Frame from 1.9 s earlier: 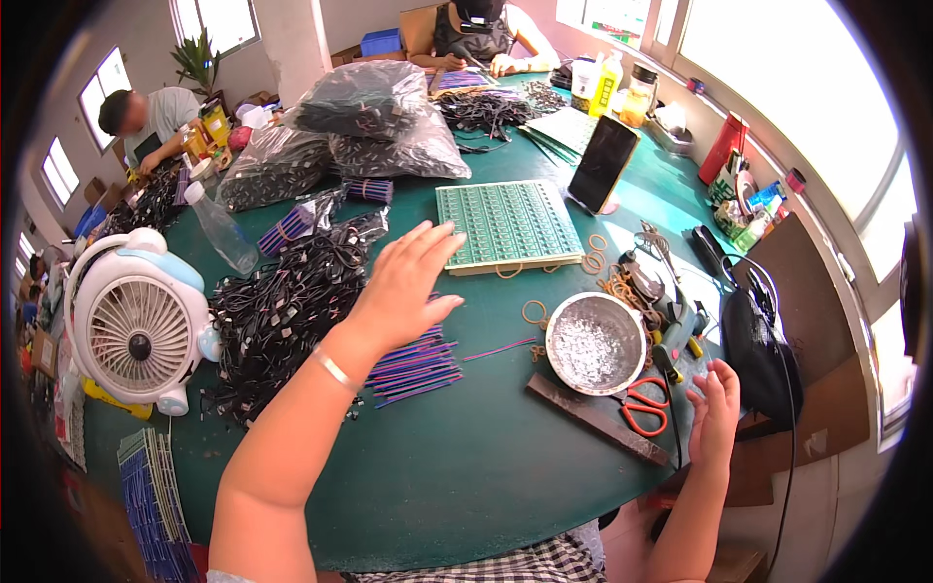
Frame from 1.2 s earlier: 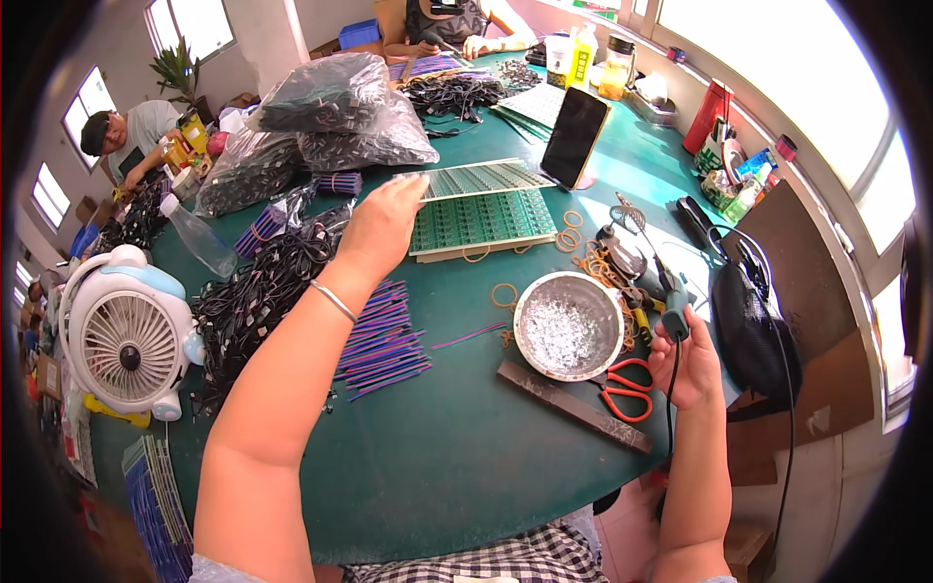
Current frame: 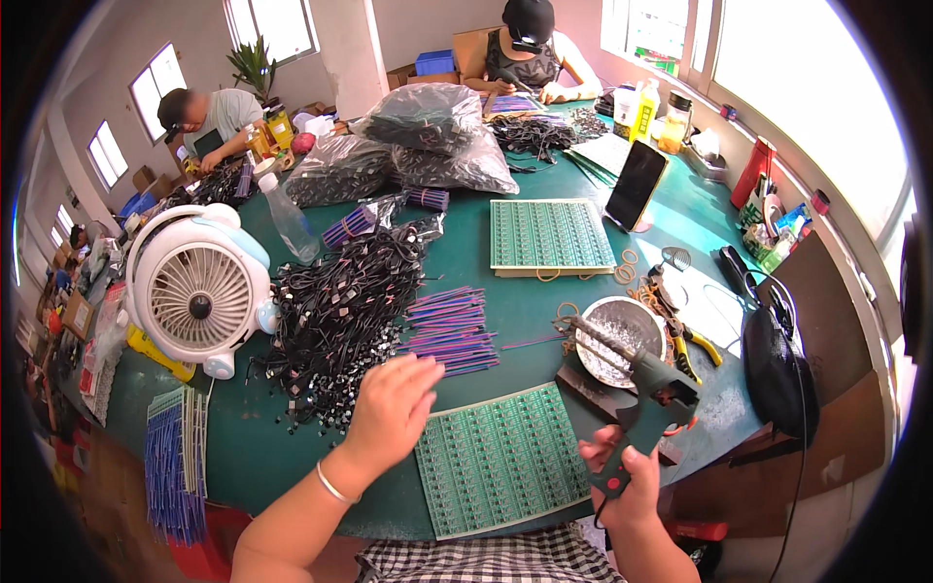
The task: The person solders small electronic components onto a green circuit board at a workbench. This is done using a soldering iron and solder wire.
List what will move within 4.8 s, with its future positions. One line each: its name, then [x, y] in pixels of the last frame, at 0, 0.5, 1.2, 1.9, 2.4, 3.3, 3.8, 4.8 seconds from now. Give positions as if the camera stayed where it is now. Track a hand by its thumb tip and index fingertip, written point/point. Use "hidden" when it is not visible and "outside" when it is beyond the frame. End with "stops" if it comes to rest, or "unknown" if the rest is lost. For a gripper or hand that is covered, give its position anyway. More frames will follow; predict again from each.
dark green soldering gun: [659, 396] [658, 427] [700, 419] [702, 423] [712, 437] [703, 432] [683, 397] [625, 490]
bundle of blue and pink wires: hidden [455, 298] [448, 264] [421, 271] [550, 376] [445, 441] [431, 497] [399, 445]
flat rusty metal bar: [601, 402] [601, 402] [601, 402] [601, 402] [618, 404] [590, 430] stops
left hand: [429, 398]/[438, 371] [442, 308]/[450, 293] [441, 270]/[442, 260] [437, 269]/[442, 262] [549, 386]/[560, 361] [453, 433]/[470, 416] [442, 490]/[461, 485] [410, 451]/[428, 441]
right hand: [629, 452]/[626, 422] [618, 478]/[632, 447] [652, 469]/[663, 435] [654, 472]/[670, 441] [657, 476]/[669, 455] [650, 490]/[656, 458] [647, 457]/[648, 428] [590, 528]/[580, 511]

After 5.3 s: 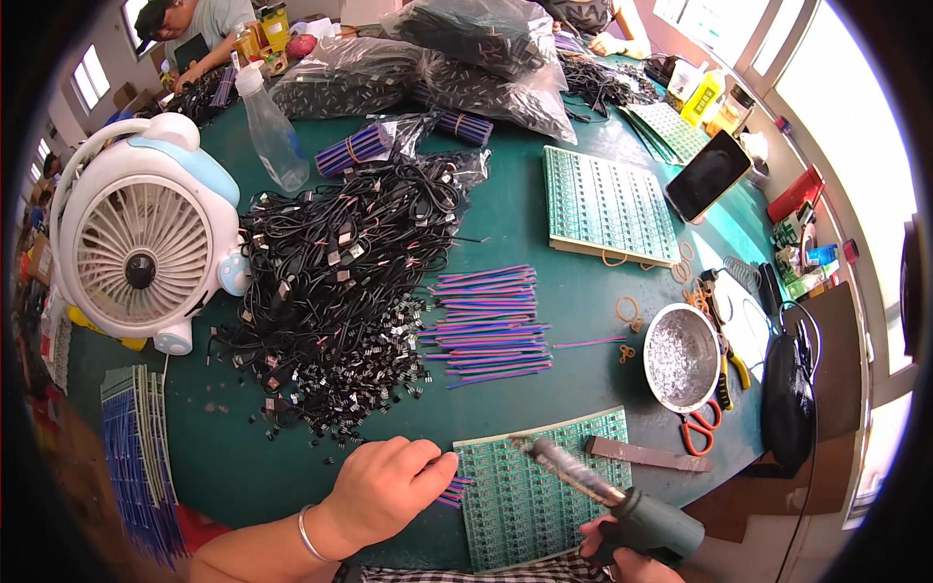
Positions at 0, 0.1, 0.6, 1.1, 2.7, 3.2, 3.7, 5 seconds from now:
dark green soldering gun: [647, 523] [621, 530] [597, 533] [584, 530] [584, 535] [595, 531] [632, 523] [638, 521]
bundle of blue and pink wires: [453, 491] [451, 491] [445, 487] [444, 485] [444, 484] [442, 484] [445, 483] [444, 511]
left hand: [435, 474]/[450, 460] [433, 475]/[448, 461] [428, 469]/[446, 453] [428, 468]/[443, 451] [431, 466]/[446, 454] [430, 464]/[444, 454] [433, 463]/[450, 456] [462, 517]/[463, 506]
right hand: [614, 555]/[594, 529] [583, 558]/[577, 530] [565, 559]/[572, 551] [564, 550]/[571, 533] [562, 559]/[570, 539] [563, 557]/[566, 550] [600, 544]/[598, 523] [622, 556]/[620, 515]

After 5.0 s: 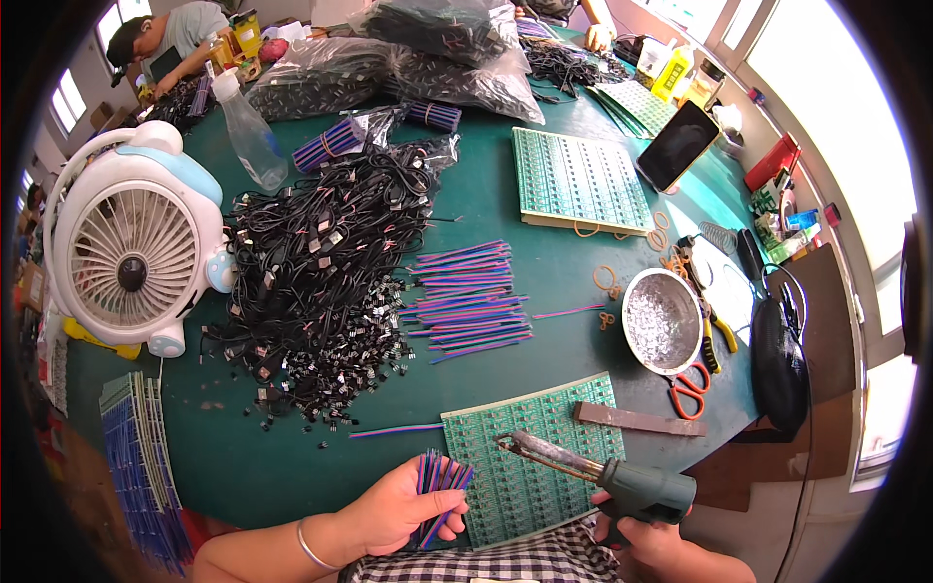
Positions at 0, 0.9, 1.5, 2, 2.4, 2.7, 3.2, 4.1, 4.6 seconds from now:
dark green soldering gun: [636, 488] [627, 485] [624, 494] [588, 512] [575, 511] [582, 513] [583, 515] [586, 515] [575, 513]
bundle of blue and pink wires: [440, 488] [440, 484] [434, 466] stops
left hand: [458, 493]/[458, 482] [461, 481]/[463, 470] [421, 464]/[436, 449] [423, 455]/[436, 444] stops
right hand: [623, 524]/[617, 484] [608, 517]/[592, 491] [595, 525]/[586, 501] [568, 532]/[571, 509] [561, 534]/[563, 511] stops

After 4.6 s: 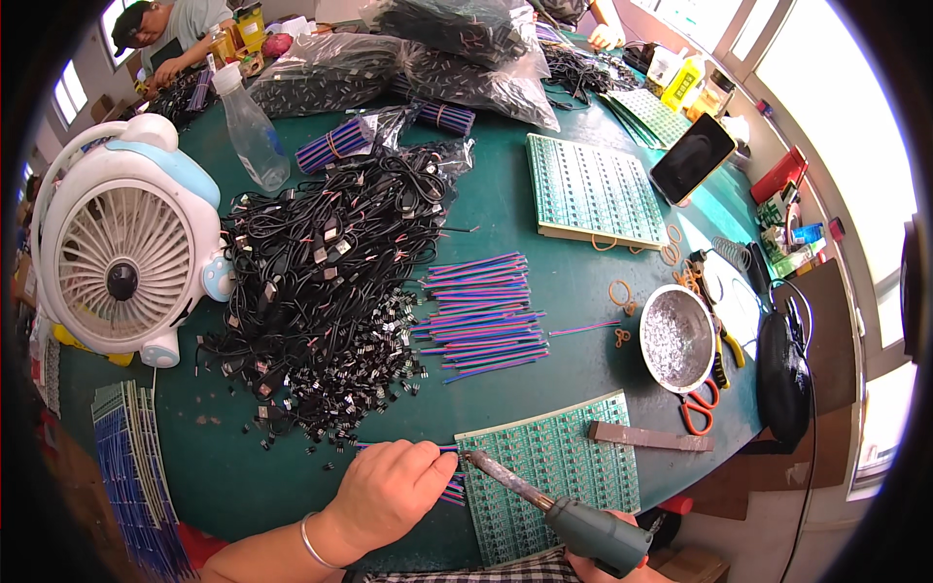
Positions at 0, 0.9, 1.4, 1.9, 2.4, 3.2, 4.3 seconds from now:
dark green soldering gun: [586, 529] [717, 478] [605, 513] [588, 513] [751, 464] [678, 491] [598, 530]
bundle of blue and pink wires: [452, 488] [452, 495] [441, 481] [444, 487] [441, 485] [421, 480] [453, 499]
right hand: [569, 549]/[576, 525] [687, 503]/[691, 471] [580, 542]/[574, 521] [574, 541]/[577, 523] [718, 487]/[712, 465] [647, 520]/[644, 490] [579, 552]/[582, 524]

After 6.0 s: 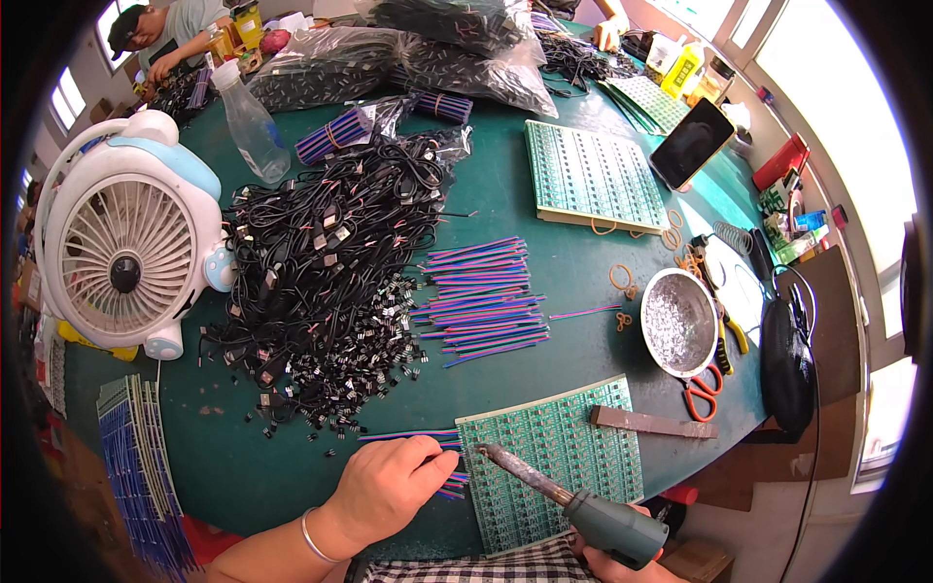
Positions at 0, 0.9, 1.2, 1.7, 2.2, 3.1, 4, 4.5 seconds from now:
dark green soldering gun: [604, 523] [755, 443] [642, 505] [602, 523] [599, 523] [763, 448] [653, 496] [635, 516]
bundle of blue and pink wires: [453, 484] [452, 483] [454, 484] [457, 486] [457, 488] [456, 486] [439, 519] [433, 494]
left hand: [435, 471]/[449, 458] [438, 468]/[450, 457] [437, 470]/[451, 459] [439, 473]/[451, 462] [439, 476]/[451, 462] [439, 473]/[451, 462] [452, 510]/[473, 485] [443, 502]/[448, 485]
right hand: [579, 545]/[581, 516] [726, 464]/[731, 442] [611, 537]/[606, 515] [583, 543]/[584, 521] [582, 542]/[584, 520] [730, 466]/[729, 444] [621, 532]/[614, 495] [602, 542]/[598, 521]

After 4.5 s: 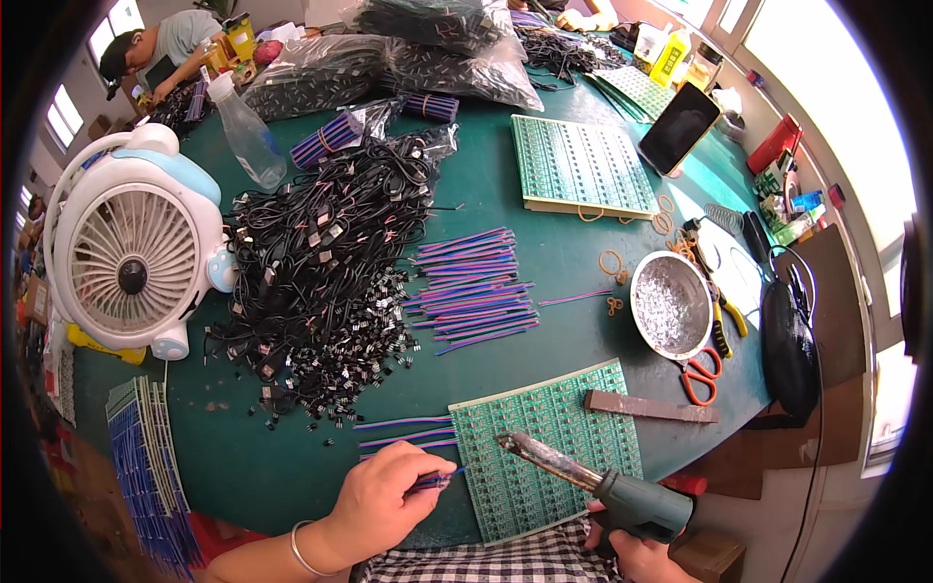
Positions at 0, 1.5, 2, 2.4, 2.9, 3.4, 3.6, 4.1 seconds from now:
dark green soldering gun: [634, 503] [598, 520] [584, 529] [593, 527] [598, 522] [590, 526] [592, 526] [602, 524]
bundle of blue and pink wires: [429, 481] [450, 472] [450, 471] [450, 472] [450, 471] [452, 474] [452, 474] hidden
left hand: [439, 489]/[443, 472] [427, 464]/[448, 455] stops
right hand: [602, 530]/[598, 509] [577, 544]/[582, 513] [571, 551]/[578, 513] [578, 549]/[589, 511] [576, 543]/[581, 516] stops

